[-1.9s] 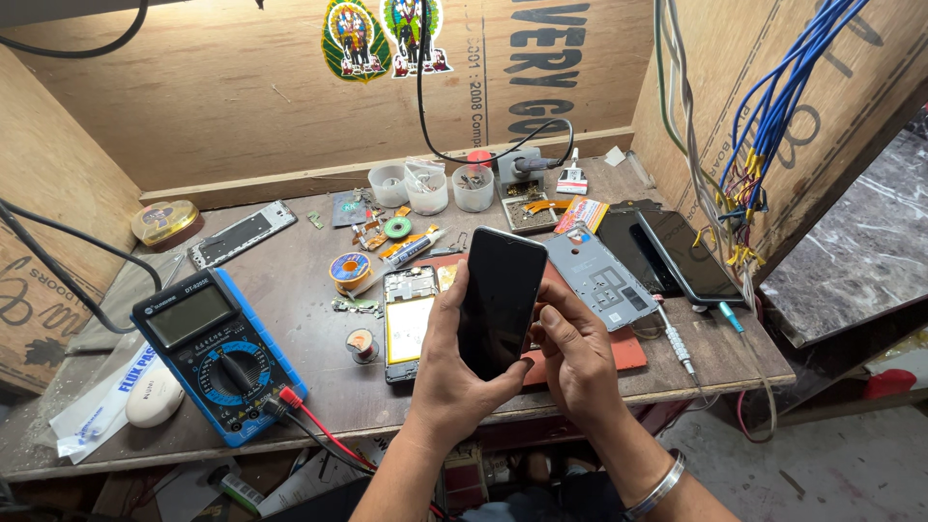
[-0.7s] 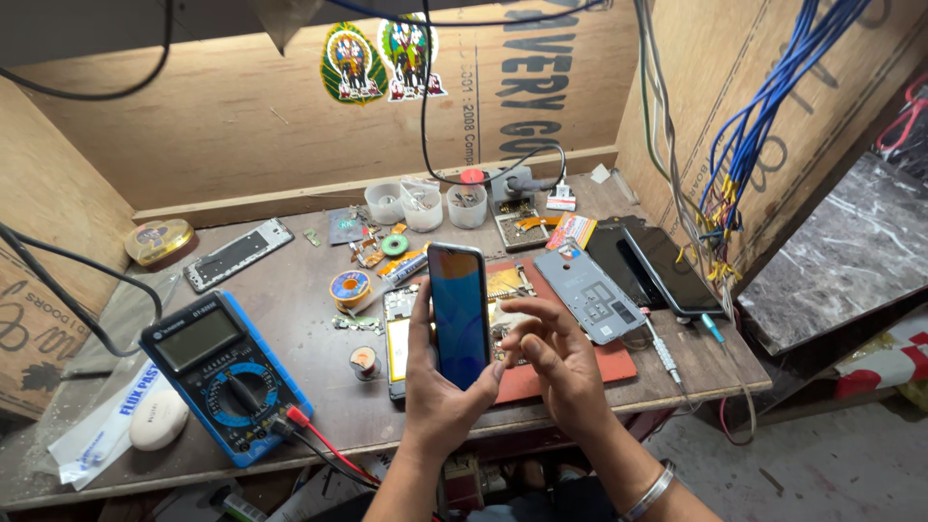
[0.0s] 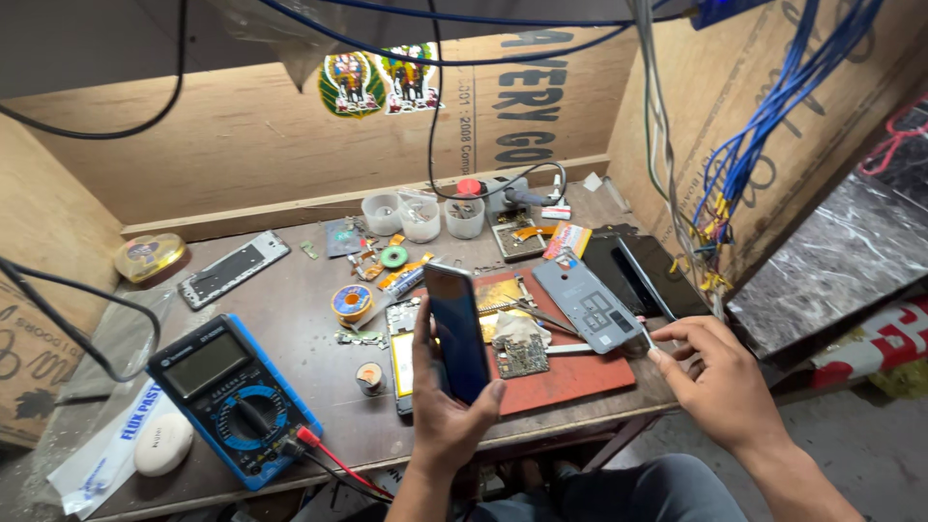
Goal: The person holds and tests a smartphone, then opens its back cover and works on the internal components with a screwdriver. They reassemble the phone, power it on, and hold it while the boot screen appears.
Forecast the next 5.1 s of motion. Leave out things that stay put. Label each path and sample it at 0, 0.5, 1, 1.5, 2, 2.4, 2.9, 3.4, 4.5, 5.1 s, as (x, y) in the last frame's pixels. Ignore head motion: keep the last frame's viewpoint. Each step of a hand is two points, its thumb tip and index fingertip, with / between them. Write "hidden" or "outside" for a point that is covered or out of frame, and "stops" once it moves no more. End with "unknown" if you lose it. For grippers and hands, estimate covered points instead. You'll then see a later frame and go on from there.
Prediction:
smartphone without back cover: (458, 332) (444, 346) (456, 347) (456, 345) (460, 348) (473, 351) (485, 354) stops
silver screwdriver with pink cap: (657, 351) (675, 341) (675, 295) (644, 299) (649, 297) (635, 292) (538, 287) (518, 290) (615, 266) (649, 283)
left hand: (497, 383)/(428, 297) (431, 377)/(482, 323) (443, 373)/(471, 311) (445, 372)/(474, 312) (444, 370)/(476, 309) (446, 367)/(493, 309) (455, 369)/(507, 331) (464, 370)/(500, 336) (463, 369)/(510, 320) (464, 370)/(508, 322)
right hand: (654, 358)/(657, 340) (679, 360)/(688, 335) (663, 308)/(716, 261) (632, 312)/(675, 257) (636, 309)/(683, 257) (619, 305)/(687, 250) (515, 309)/(568, 250) (498, 310)/(541, 253) (599, 273)/(644, 226) (636, 275)/(645, 274)

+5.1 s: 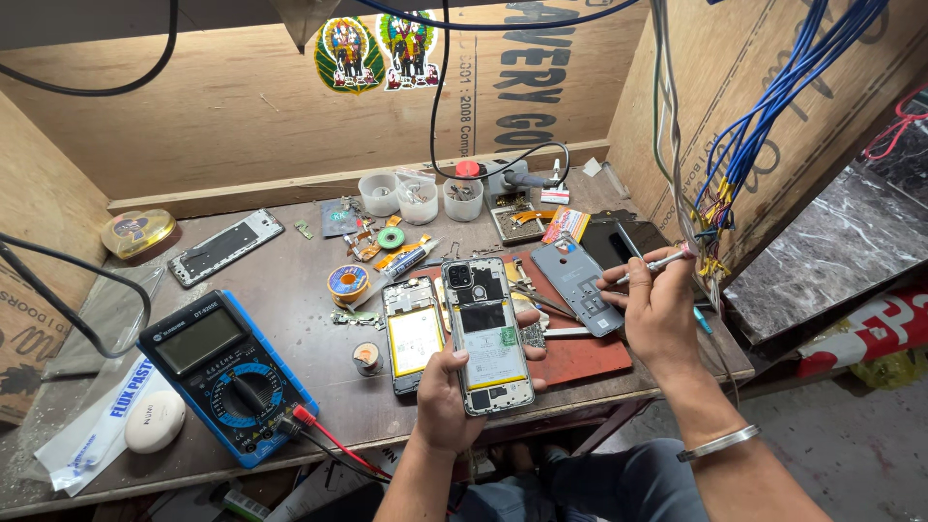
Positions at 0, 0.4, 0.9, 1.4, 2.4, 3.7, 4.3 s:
smartphone without back cover: (487, 335) (482, 335) (494, 367) (501, 373) stops
silver screwdriver with pink cap: (648, 268) (654, 270) (589, 278) (559, 272) (543, 269) (534, 272) (511, 269)
left hand: (464, 349)/(508, 303) (453, 338)/(509, 305) (445, 327)/(514, 311) (461, 333)/(523, 321) (461, 334)/(525, 322) (466, 336)/(522, 324) (470, 337)/(531, 334)
right hand: (637, 259)/(646, 259) (642, 262)/(646, 258) (570, 296)/(601, 231) (543, 287)/(601, 227) (528, 284)/(572, 230) (522, 291)/(550, 242) (504, 276)/(511, 235)

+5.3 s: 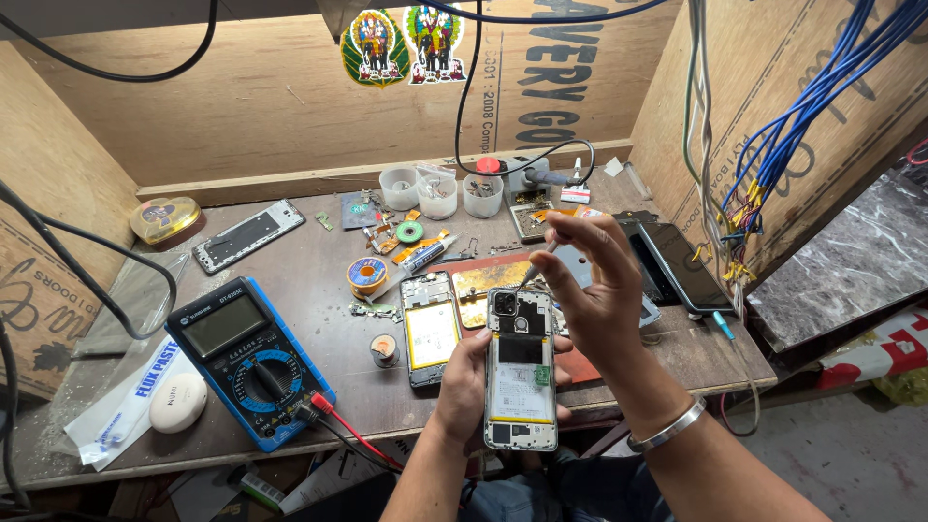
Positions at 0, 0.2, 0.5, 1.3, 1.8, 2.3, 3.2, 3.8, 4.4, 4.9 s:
silver screwdriver with pink cap: (538, 262) (539, 260) (540, 262) (546, 256) (589, 254) (658, 257) (550, 249) (527, 267) (531, 266) (523, 264)
left hand: (486, 330)/(549, 324) (485, 330)/(547, 322) (485, 330)/(547, 322) (488, 333)/(547, 328) (490, 331)/(554, 327) (492, 329)/(553, 326) (495, 337)/(553, 334) (494, 336)/(555, 336) (496, 336)/(557, 347) (493, 336)/(554, 347)
right hand: (541, 258)/(551, 219) (550, 254)/(553, 218) (552, 256)/(557, 216) (532, 280)/(566, 210) (575, 274)/(628, 200) (641, 265)/(646, 254) (534, 271)/(590, 195) (521, 286)/(543, 233) (517, 271)/(525, 237) (535, 263)/(537, 227)

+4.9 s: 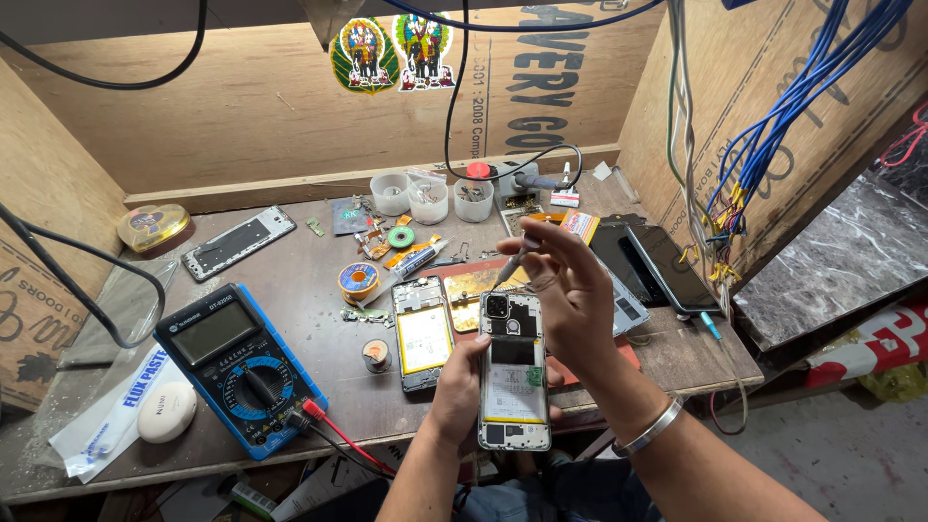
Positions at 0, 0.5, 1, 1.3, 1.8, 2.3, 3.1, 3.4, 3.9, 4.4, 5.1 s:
silver screwdriver with pink cap: (510, 267) (525, 262) (518, 274) (517, 265) (584, 259) (660, 274) (584, 274) (536, 277) (513, 293) (501, 286) (503, 288)
left hand: (483, 339)/(543, 348) (486, 338)/(548, 351) (486, 341)/(543, 344) (485, 340)/(542, 337) (487, 339)/(550, 339) (491, 338)/(558, 343) (490, 341)/(554, 342) (489, 342)/(544, 340) (467, 321)/(535, 318) (452, 318)/(537, 320) (449, 318)/(537, 320)
right hand: (522, 265)/(524, 229) (518, 271)/(529, 235) (522, 274)/(537, 233) (503, 285)/(538, 223) (570, 274)/(632, 215) (641, 277)/(644, 271) (565, 294)/(631, 221) (522, 299)/(569, 227) (503, 313)/(526, 254) (492, 300)/(498, 254) (511, 284)/(510, 243)

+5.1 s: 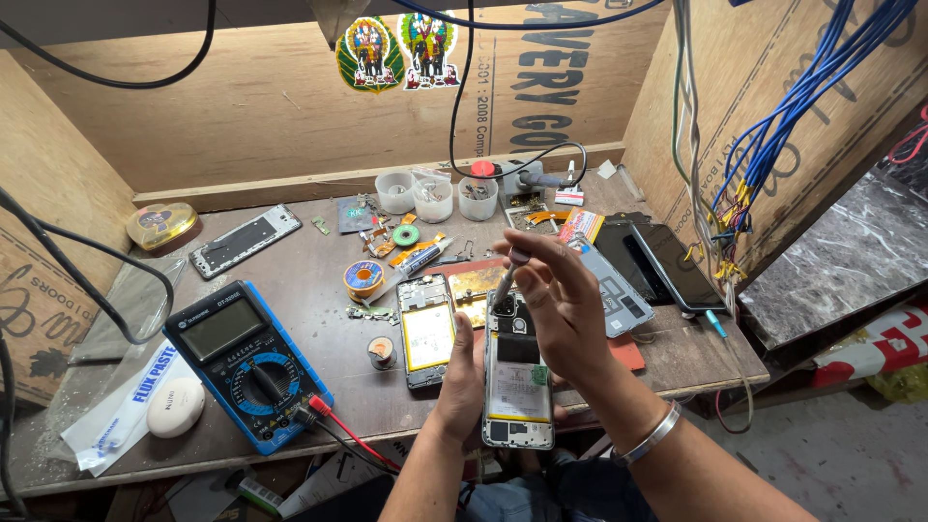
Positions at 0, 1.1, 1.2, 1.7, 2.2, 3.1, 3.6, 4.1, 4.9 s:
smartphone without back cover: (519, 368) (517, 367) (517, 366) (517, 367) (517, 366) (472, 347) (447, 342) (456, 352) (466, 352)
silver screwdriver with pink cap: (505, 284) (519, 270) (515, 280) (515, 275) (626, 248) (649, 248) (534, 302) (502, 308) (502, 298)
left hand: (451, 314)/(539, 317) (453, 314)/(537, 315) (453, 311)/(538, 314) (454, 314)/(535, 315) (452, 312)/(546, 322) (392, 324)/(481, 290) (397, 330)/(449, 294) (403, 333)/(472, 286) (414, 332)/(490, 279)
right hand: (513, 280)/(511, 240) (510, 283)/(523, 237) (511, 282)/(521, 236) (506, 298)/(535, 226) (605, 259)/(619, 219) (634, 263)/(629, 255) (538, 316)/(525, 295) (503, 340)/(493, 291) (531, 301)/(529, 286)

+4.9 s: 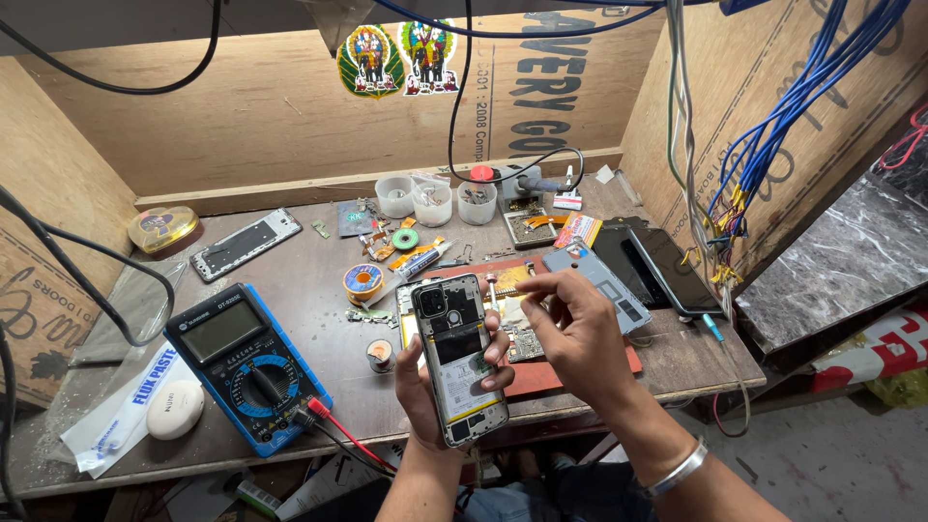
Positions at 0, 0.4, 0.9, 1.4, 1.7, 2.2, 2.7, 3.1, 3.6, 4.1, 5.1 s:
smartphone without back cover: (460, 358) (459, 361) (464, 361) (501, 334) (516, 339) (519, 360) (515, 361) (515, 360) (514, 358) (507, 356) (507, 354)
left hand: (407, 338)/(484, 285) (406, 340)/(483, 287) (426, 337)/(472, 310) (476, 342)/(443, 293) (487, 351)/(465, 298) (465, 342)/(459, 317) (467, 344)/(458, 304) stops
right hand: (525, 307)/(522, 292) (538, 335)/(532, 324) (524, 384)/(531, 364) (521, 371)/(533, 326) (536, 366)/(545, 315) (521, 417)/(522, 324) (518, 416)/(522, 325) (513, 417)/(521, 325) (509, 422)/(526, 322) stops

